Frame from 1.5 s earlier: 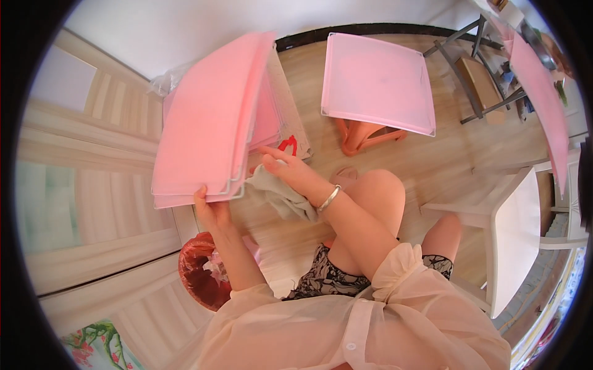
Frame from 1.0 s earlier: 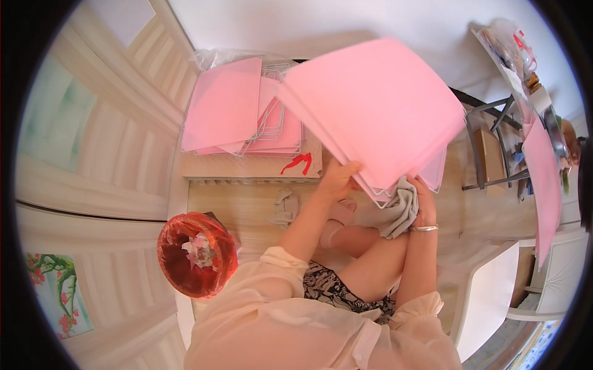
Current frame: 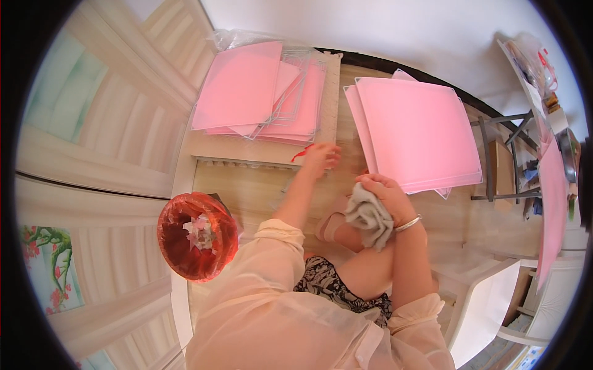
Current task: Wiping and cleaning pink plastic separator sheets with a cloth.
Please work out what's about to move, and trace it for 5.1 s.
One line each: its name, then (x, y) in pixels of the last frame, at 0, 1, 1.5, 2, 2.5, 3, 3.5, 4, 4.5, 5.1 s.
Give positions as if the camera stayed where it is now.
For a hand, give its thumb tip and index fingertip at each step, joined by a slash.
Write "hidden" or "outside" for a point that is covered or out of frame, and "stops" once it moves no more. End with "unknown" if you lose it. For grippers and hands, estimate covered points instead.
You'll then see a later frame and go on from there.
grey cloth: (369, 216) (295, 214) (305, 214) (297, 213) (307, 197) (310, 198) (310, 198) (307, 198) (344, 232) (370, 240)
pink plastic sheet: (238, 86) (240, 83) (247, 85) (244, 84) (249, 82) (252, 84) (249, 78) (250, 69) (350, 80) (428, 142)
pink plastic sheet: (286, 79) (286, 79) (286, 79) (285, 75) (288, 72) (291, 71) (286, 68) (298, 60) hidden hidden
left hand: (328, 146)/(330, 146) (231, 129)/(234, 135) (237, 123)/(234, 132) (234, 128)/(234, 134) (235, 123)/(237, 129) (246, 122)/(245, 130) (235, 113)/(239, 115) (233, 100)/(233, 96) (334, 150)/(333, 131) (385, 181)/(379, 187)
right hand: (362, 179)/(356, 182) (283, 195)/(286, 196) (281, 199)/(284, 199) (270, 200)/(274, 202) (270, 200)/(274, 202) (267, 202)/(270, 203) (264, 204)/(268, 206) (263, 201)/(267, 203) (333, 204)/(332, 208) (379, 212)/(372, 213)

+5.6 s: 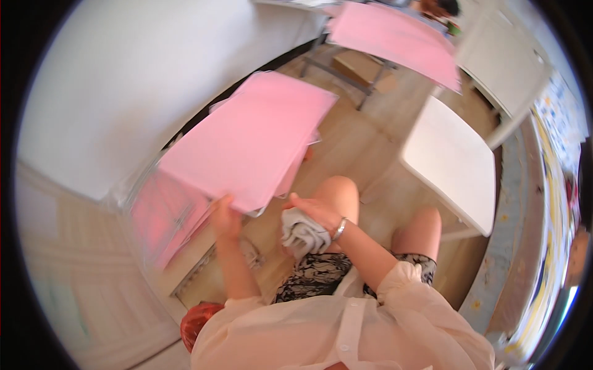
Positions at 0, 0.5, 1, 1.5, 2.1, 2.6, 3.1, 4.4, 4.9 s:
grey cloth: (303, 233) (355, 252) (416, 230) (426, 204) (429, 199) (439, 211) (439, 215) (438, 210) (434, 217)
pink plastic sheet: (246, 139) (350, 174) (456, 172) (467, 158) (460, 157) (463, 157) (465, 152) (460, 161) (455, 161)
left hand: (223, 198)/(227, 191) (236, 216)/(249, 200) (393, 132)/(399, 140) (403, 186)/(401, 186) (411, 196)/(404, 194) (407, 152)/(406, 160) (411, 152)/(413, 160) (234, 172)/(220, 171) (395, 193)/(398, 191)
right hand: (291, 197)/(281, 211) (365, 210)/(352, 198) (454, 199)/(444, 195) (453, 177)/(441, 178) (445, 176)/(439, 179) (463, 185)/(446, 186) (466, 189)/(453, 187) (467, 184)/(451, 184) (461, 190)/(446, 192)

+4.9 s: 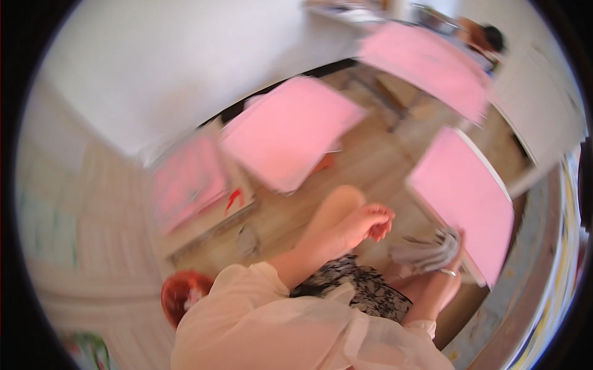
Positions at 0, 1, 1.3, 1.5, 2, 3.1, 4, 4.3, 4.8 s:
grey cloth: (428, 253) (402, 236) (429, 231) (455, 225) (470, 211) (458, 202) (453, 169) (440, 166) (441, 166)
left hand: (381, 215)/(385, 214) (400, 252)/(403, 243) (393, 187)/(391, 181) (404, 153)/(401, 148) (430, 154)/(424, 151) (447, 186)/(449, 170) (444, 187)/(444, 169) stops
right hand: (464, 231)/(447, 229) (435, 223)/(424, 219) (458, 254)/(457, 245) (482, 267)/(488, 260) (506, 228)/(517, 225) (479, 220)/(491, 225) (466, 156)/(472, 151) (453, 146)/(453, 145) (453, 143)/(452, 140)

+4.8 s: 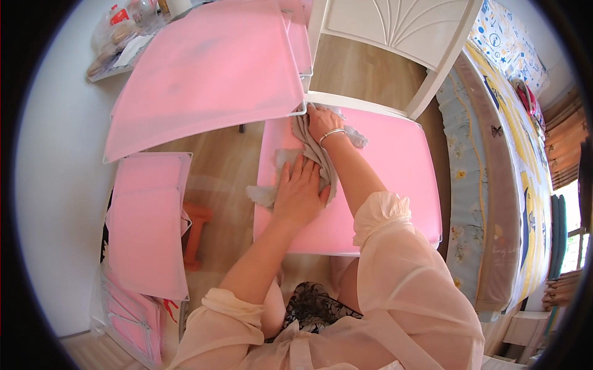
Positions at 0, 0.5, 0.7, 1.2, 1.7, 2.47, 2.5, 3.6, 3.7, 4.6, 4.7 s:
grey cloth: (311, 157) (315, 155) (314, 153) (311, 153) (350, 184) (333, 196) (332, 196) (384, 202) (386, 195) (385, 173) (361, 169)
left hand: (326, 187)/(314, 165) (327, 186)/(317, 162) (327, 186)/(315, 163) (328, 186)/(316, 162) (325, 184)/(310, 160) (318, 216)/(307, 190) (322, 215)/(313, 189) (370, 208)/(366, 183) (370, 211)/(367, 187) (375, 218)/(369, 204) (375, 218)/(367, 205)
right hand: (313, 116)/(310, 111) (322, 114)/(322, 113) (320, 120)/(317, 117) (318, 121)/(314, 115) (386, 178)/(404, 168) (353, 180)/(368, 162) (342, 183)/(354, 163) (400, 179)/(415, 167) (400, 157)/(412, 147) (376, 127)/(377, 116) (347, 141)/(345, 128)

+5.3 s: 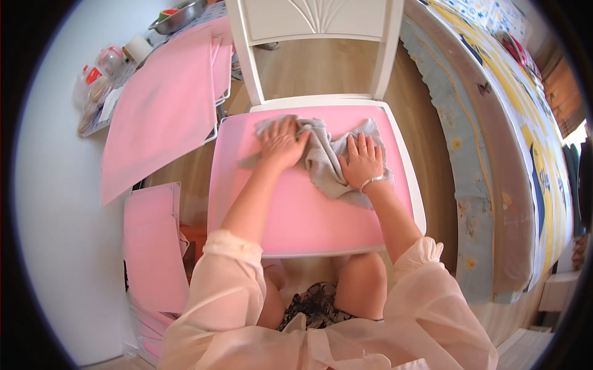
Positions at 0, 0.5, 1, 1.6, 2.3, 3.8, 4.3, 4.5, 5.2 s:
grey cloth: (323, 157) (318, 141) (297, 150) (276, 204) (296, 209) (270, 228) (288, 262) (304, 262) (293, 273)
pink plastic sheet: (310, 185) (308, 181) (305, 185) (308, 182) (304, 178) (323, 180) (329, 211) (336, 210) (316, 214)
left hand: (316, 134)/(300, 119) (296, 118)/(282, 101) (258, 148)/(234, 139) (262, 201)/(234, 189) (256, 220)/(240, 200) (233, 232)/(242, 237) (223, 266)/(239, 254) (244, 274)/(256, 262) (240, 282)/(246, 270)
right hand: (346, 157)/(357, 137) (344, 151)/(356, 131) (343, 142)/(355, 124) (286, 225)/(295, 199) (331, 195)/(347, 170) (290, 231)/(291, 217) (355, 256)/(352, 260) (366, 254)/(356, 256) (358, 237)/(349, 242)

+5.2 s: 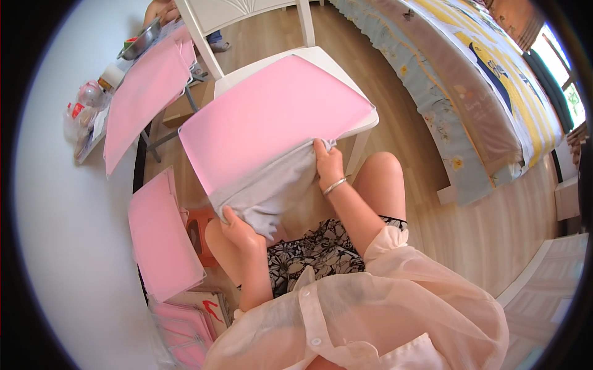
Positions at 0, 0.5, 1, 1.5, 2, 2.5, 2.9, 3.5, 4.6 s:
grey cloth: (273, 188) (271, 195) (291, 184) (298, 180) (305, 175) (311, 179) (302, 192) (293, 203) (304, 194)
pink plastic sheet: (273, 125) (270, 132) (273, 133) (270, 142) (258, 150) (248, 153) (246, 143) (260, 144) (284, 133)
left hand: (228, 207)/(233, 201) (231, 224)/(246, 213) (269, 203)/(281, 207) (259, 190)/(265, 186) (271, 181)/(275, 179) (279, 180)/(282, 176) (291, 190)/(296, 186) (282, 216)/(293, 209) (275, 189)/(282, 186)
right hand: (318, 138)/(315, 150) (322, 149)/(316, 157) (322, 152)/(314, 156) (327, 148)/(321, 157) (336, 148)/(328, 158) (340, 148)/(333, 160) (308, 171)/(308, 179) (306, 174)/(304, 181) (328, 166)/(324, 171)

